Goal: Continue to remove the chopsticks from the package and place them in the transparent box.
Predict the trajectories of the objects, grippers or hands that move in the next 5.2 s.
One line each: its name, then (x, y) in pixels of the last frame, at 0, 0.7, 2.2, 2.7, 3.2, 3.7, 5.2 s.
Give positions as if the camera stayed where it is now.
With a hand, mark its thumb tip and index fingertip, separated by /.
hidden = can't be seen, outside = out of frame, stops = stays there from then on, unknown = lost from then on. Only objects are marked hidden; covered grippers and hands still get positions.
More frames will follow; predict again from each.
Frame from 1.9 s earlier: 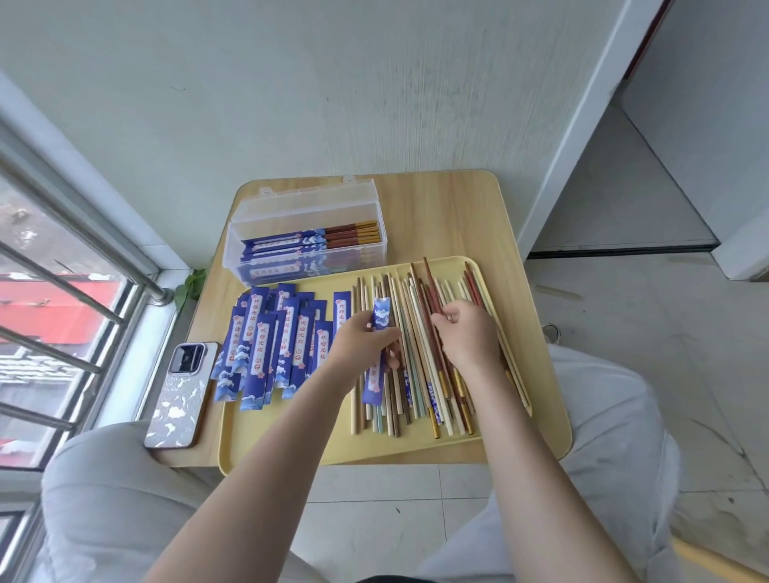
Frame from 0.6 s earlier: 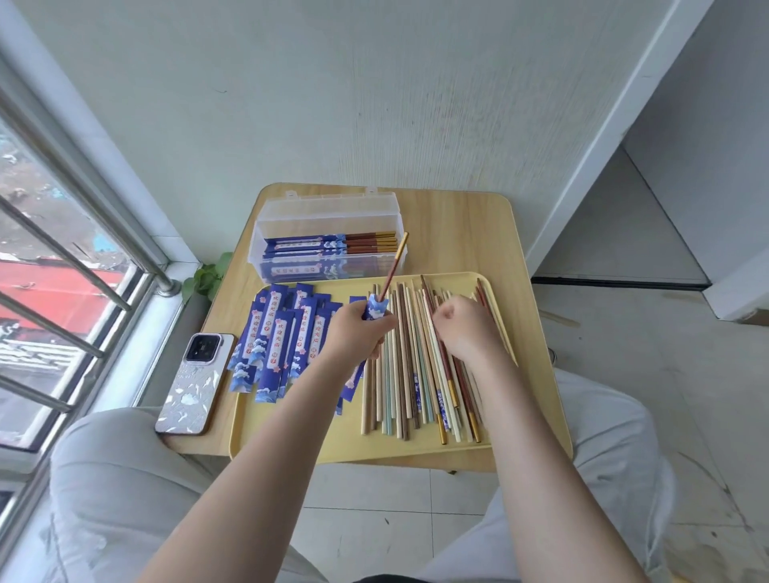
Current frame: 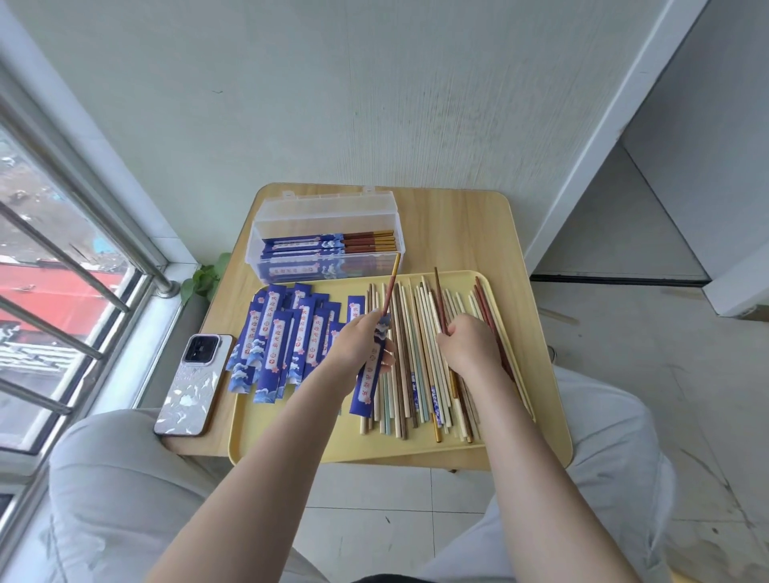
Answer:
blue paper chopstick sleeve: (370, 367) (360, 370) (358, 353) (329, 234) (302, 246) stops
red-brown chopstick with gold end: (387, 303) (386, 299) (386, 287) (378, 228) (345, 236) (341, 244) hidden
red-brown chopstick with gold end: (448, 346) (443, 245) (391, 288) (378, 225) (345, 233) (340, 240) hidden
blue paper chopstick sleeve: (356, 310) (356, 310) (356, 310) (356, 310) (356, 310) (356, 310) (339, 321)
left hand: (377, 313)/(391, 326) (362, 311)/(388, 341) (365, 301)/(382, 329) (340, 237)/(322, 215) (333, 274)/(312, 239) (342, 329)/(337, 331) (338, 309)/(340, 320)
right hand: (445, 333)/(451, 340) (447, 236)/(436, 246) (415, 225)/(414, 208) (442, 215)/(432, 211) (394, 205)/(397, 204) (360, 336)/(369, 338) (355, 326)/(354, 316)

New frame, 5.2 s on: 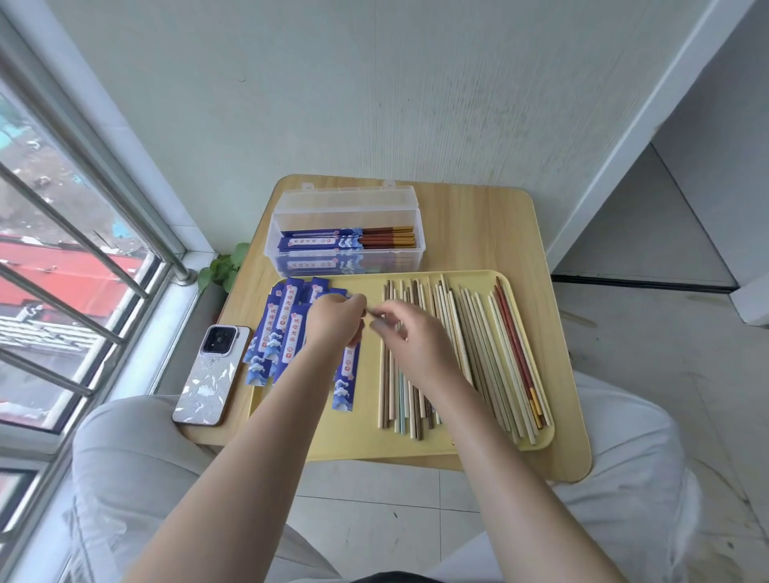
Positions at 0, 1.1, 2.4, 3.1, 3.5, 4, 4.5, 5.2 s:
blue paper chopstick sleeve: (359, 320) (400, 356) (382, 341) (386, 356) (385, 357) (386, 357) (387, 357) (377, 357)
red-brown chopstick with gold end: (520, 351) (484, 360) (486, 235) (393, 296) (395, 297) (395, 297) (400, 297) (393, 292)
red-brown chopstick with gold end: hidden (458, 372) (458, 372) (458, 372) (452, 371) (453, 371) (452, 358) (471, 240)
left hand: (356, 306)/(358, 317) (417, 339)/(408, 338) (406, 331)/(397, 341) (408, 330)/(401, 340) (407, 330)/(399, 340) (409, 331)/(401, 339) (389, 311)/(407, 322) (381, 306)/(401, 326)
right hand: (374, 324)/(373, 314) (480, 337)/(487, 340) (466, 250)/(452, 263) (456, 345)/(458, 343) (457, 342)/(463, 327) (448, 344)/(456, 346) (450, 347)/(454, 350) (436, 261)/(427, 266)

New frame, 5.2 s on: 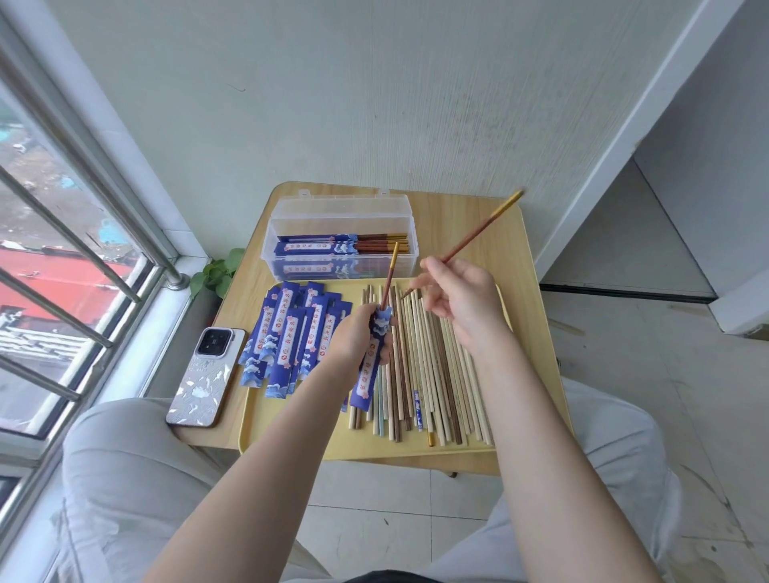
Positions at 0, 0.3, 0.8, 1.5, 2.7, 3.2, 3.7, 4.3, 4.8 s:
blue paper chopstick sleeve: (371, 358) (369, 357) (373, 346) (331, 274) (313, 246) (313, 246) hidden hidden hidden
red-brown chopstick with gold end: (387, 295) (394, 293) (400, 277) (385, 255) (356, 243) hidden hidden hidden hidden
red-brown chopstick with gold end: (463, 244) (465, 235) (424, 250) (387, 257) (356, 247) hidden hidden hidden hidden
blue paper chopstick sleeve: (343, 350) (343, 350) (343, 350) (343, 350) (343, 350) (334, 366) (327, 350) (387, 318) (419, 349)
left hand: (375, 309)/(395, 328) (378, 309)/(394, 330) (381, 296)/(397, 322) (358, 253)/(356, 280) (344, 342)/(336, 325) (351, 361)/(345, 315) (338, 304)/(332, 299) (367, 304)/(357, 284) (427, 341)/(422, 345)
right hand: (429, 264)/(420, 269) (443, 247)/(428, 266) (394, 282)/(397, 296) (436, 231)/(424, 226) (349, 362)/(361, 315) (353, 365)/(362, 311) (362, 347)/(364, 313) (431, 296)/(432, 302) (479, 343)/(480, 342)

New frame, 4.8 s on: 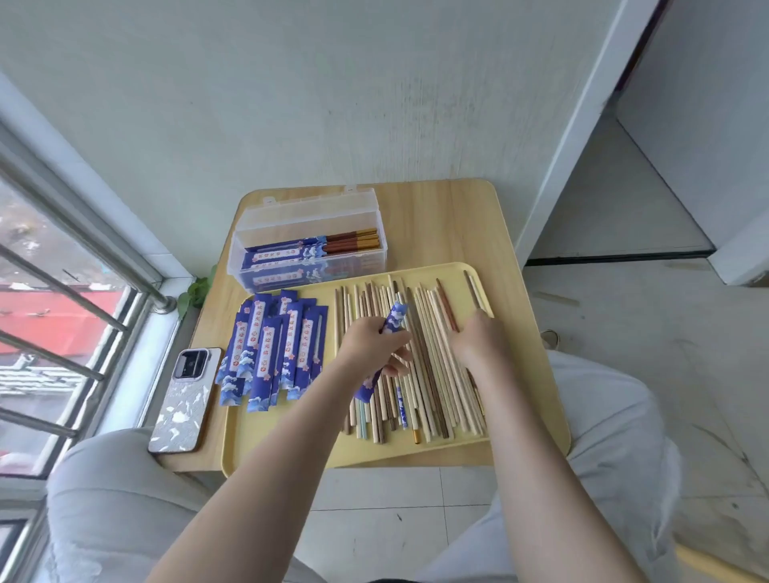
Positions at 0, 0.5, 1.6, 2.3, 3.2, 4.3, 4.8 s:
blue paper chopstick sleeve: (381, 350) (383, 357) (320, 344) (354, 376) (356, 383) stops
red-brown chopstick with gold end: (449, 315) (447, 339) (388, 237) (360, 313) (361, 319) stops
red-brown chopstick with gold end: hidden hidden hidden hidden (406, 387) (413, 364) (410, 371)
left hand: (405, 337)/(401, 342) (406, 345)/(401, 345) (355, 334)/(342, 341) (376, 337)/(378, 341) (372, 343)/(374, 348) stops
right hand: (461, 332)/(462, 331) (439, 325)/(447, 332) (385, 244)/(379, 261) (398, 349)/(394, 352) (405, 353)/(404, 351) (417, 350)/(414, 347) (419, 360)/(414, 360)

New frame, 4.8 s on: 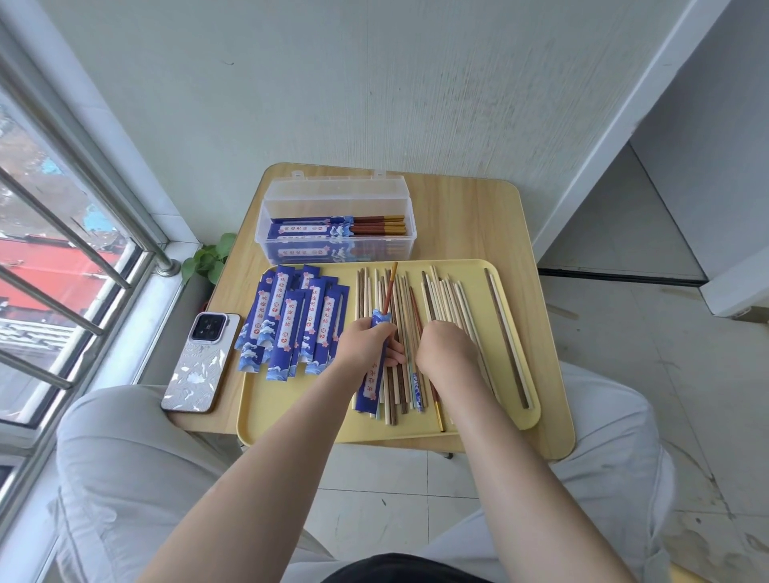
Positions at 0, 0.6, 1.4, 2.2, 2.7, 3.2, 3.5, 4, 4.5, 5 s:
blue paper chopstick sleeve: (374, 363) (372, 351) (363, 312) (337, 239) (317, 230) (307, 228) (307, 228) hidden hidden hidden
red-brown chopstick with gold end: (387, 303) (386, 290) (390, 266) (389, 226) (359, 227) (351, 226) hidden hidden hidden hidden
red-brown chopstick with gold end: (427, 358) (425, 294) (413, 219) (388, 222) (358, 223) (351, 222) hidden hidden hidden hidden
blue paper chopstick sleeve: hidden hidden hidden hidden hidden (320, 339) (320, 320) (345, 308) (362, 289) (342, 326)
left hand: (393, 327)/(392, 332) (396, 318)/(396, 318) (400, 297)/(381, 303) (385, 234)/(352, 202) (355, 246)/(336, 218) (330, 297)/(322, 297) (335, 322)/(329, 304) (335, 300)/(334, 305) (331, 288)/(300, 272) (352, 318)/(351, 325)
right hand: (436, 348)/(432, 348) (434, 288)/(414, 281) (403, 219)/(405, 203) (446, 205)/(432, 203) (406, 205)/(402, 205) (350, 314)/(362, 313) (361, 336)/(381, 327) (382, 328)/(390, 333) (400, 289)/(400, 290) (383, 318)/(388, 308)

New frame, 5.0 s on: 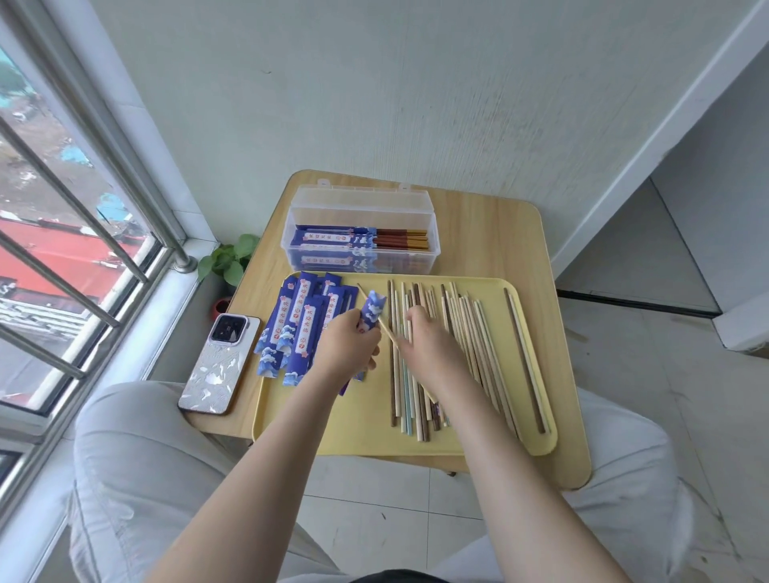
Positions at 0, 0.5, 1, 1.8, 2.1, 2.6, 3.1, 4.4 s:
blue paper chopstick sleeve: (362, 337) (353, 337) (364, 346) (368, 379) (367, 381) (359, 375) (367, 383) (362, 336)
pale bamboo chopstick: (398, 345) (418, 294) (461, 248) (384, 314) (383, 314) (377, 312) (384, 316) (399, 292)
pale bamboo chopstick: hidden hidden hidden hidden hidden (410, 354) (423, 330) (425, 257)
left hand: (371, 329)/(370, 336) (372, 323)/(366, 329) (396, 342)/(379, 348) (389, 348)/(382, 348) (388, 351)/(384, 348) (377, 346)/(371, 350) (391, 352)/(385, 356) (395, 321)/(381, 333)
right hand: (401, 331)/(407, 321) (417, 298)/(414, 291) (462, 242)/(445, 258) (427, 346)/(427, 350) (434, 345)/(434, 330) (420, 352)/(420, 351) (425, 318)/(423, 309) (447, 228)/(481, 195)

